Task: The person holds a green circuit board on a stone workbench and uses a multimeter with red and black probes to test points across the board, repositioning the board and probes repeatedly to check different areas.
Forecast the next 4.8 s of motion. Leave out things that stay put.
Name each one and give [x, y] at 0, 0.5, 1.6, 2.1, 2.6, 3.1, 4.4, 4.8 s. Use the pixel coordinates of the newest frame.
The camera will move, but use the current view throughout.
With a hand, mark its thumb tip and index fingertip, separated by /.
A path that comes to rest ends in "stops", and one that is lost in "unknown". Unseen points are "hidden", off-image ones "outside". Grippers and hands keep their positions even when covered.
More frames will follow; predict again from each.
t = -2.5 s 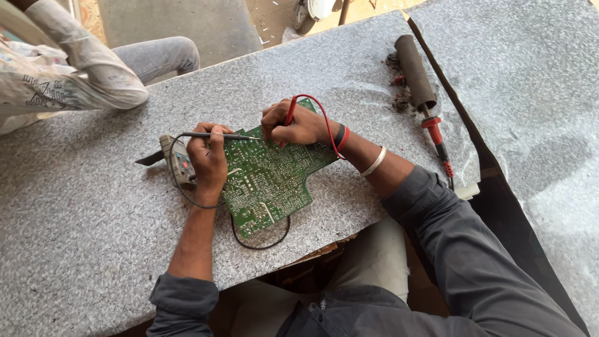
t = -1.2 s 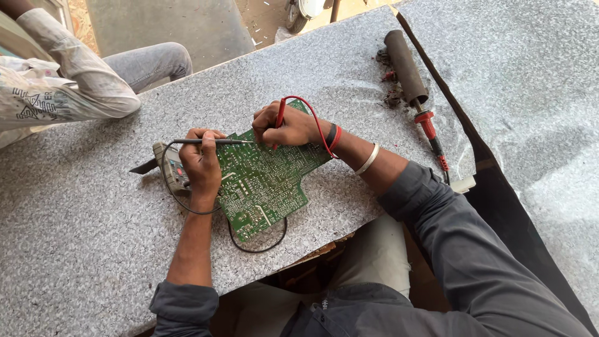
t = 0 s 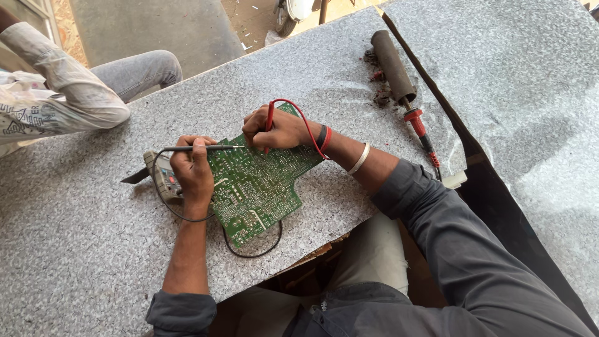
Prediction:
black multimeter probe: [205, 148] [207, 147] [210, 143] [200, 146] [207, 154] [209, 159] [209, 163] [207, 165]
red multimeter probe: [269, 124] [270, 123] [265, 109] [259, 125] [260, 126] [254, 132] [250, 139] [249, 139]
left hand: [199, 139]/[207, 144] [200, 138]/[208, 144] [210, 135]/[216, 140] [210, 140]/[210, 135] [235, 144]/[225, 136] [238, 145]/[226, 141] [234, 151]/[222, 147] [234, 152]/[222, 148]
right hand: [260, 145]/[260, 149] [260, 144]/[261, 148] [243, 114]/[231, 100] [243, 142]/[239, 134] [241, 139]/[239, 131] [247, 139]/[237, 134] [244, 151]/[235, 141] [244, 153]/[235, 142]

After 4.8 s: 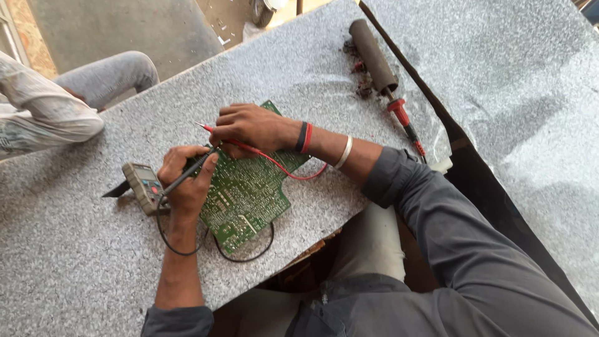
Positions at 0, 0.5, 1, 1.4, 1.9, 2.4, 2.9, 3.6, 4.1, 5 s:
right hand: [228, 155]/[217, 145] [228, 151]/[216, 143] [229, 146]/[219, 139] stops

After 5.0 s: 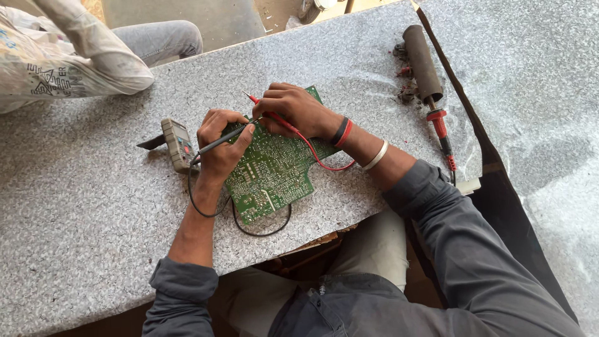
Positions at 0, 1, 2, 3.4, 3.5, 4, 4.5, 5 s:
red multimeter probe: [275, 116] [296, 108] [293, 109] [296, 110] [294, 112] [294, 109] [306, 98] [303, 100]
right hand: [265, 124]/[257, 117] [273, 123]/[268, 123] [273, 130]/[276, 130] [276, 132]/[277, 134] [275, 133]/[276, 135] [277, 129]/[277, 131] [286, 119]/[281, 119] [286, 119]/[281, 118]

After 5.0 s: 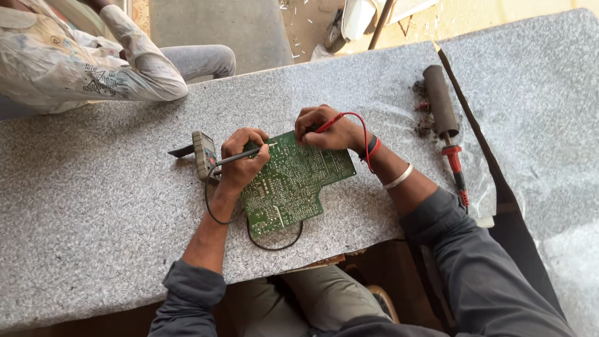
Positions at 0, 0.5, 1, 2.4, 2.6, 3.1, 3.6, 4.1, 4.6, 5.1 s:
red multimeter probe: [325, 125] [324, 126] [324, 126] [316, 132] [315, 133] [314, 133] [319, 130] [321, 130] [323, 129] [327, 127]

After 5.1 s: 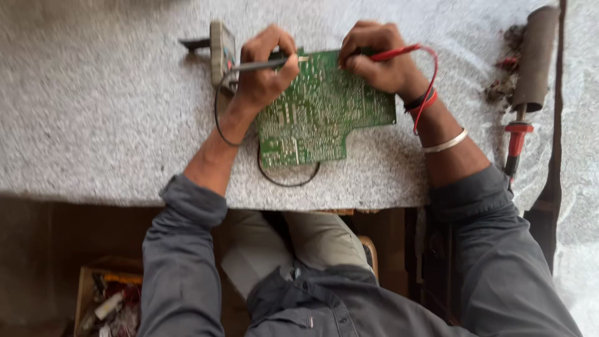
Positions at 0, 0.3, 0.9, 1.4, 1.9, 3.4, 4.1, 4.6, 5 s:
green circuit board: [318, 103] [318, 103] [318, 103] [318, 103] [318, 103] [302, 118] [328, 91] [330, 94] [334, 93]
black multimeter probe: [268, 64] [270, 61] [271, 67] [270, 68] [271, 68] [251, 70] [271, 58] [254, 55] [248, 63]
red multimeter probe: [384, 55] [386, 71] [384, 72] [377, 70] [380, 72] [352, 81] [393, 64] [384, 71] [370, 89]
left hand: [294, 59]/[284, 60] [295, 57]/[288, 58] [299, 64]/[288, 64] [296, 63]/[288, 66] [293, 65]/[286, 67] [276, 65]/[270, 65] [301, 46]/[292, 46] [296, 49]/[294, 50] [295, 55]/[290, 61]
right hand: [353, 64]/[346, 61] [354, 73]/[354, 74] [352, 72]/[352, 73] [344, 73]/[348, 71] [344, 75]/[345, 70] [334, 82]/[326, 63] [362, 58]/[364, 49] [354, 67]/[352, 64] [338, 89]/[340, 82]

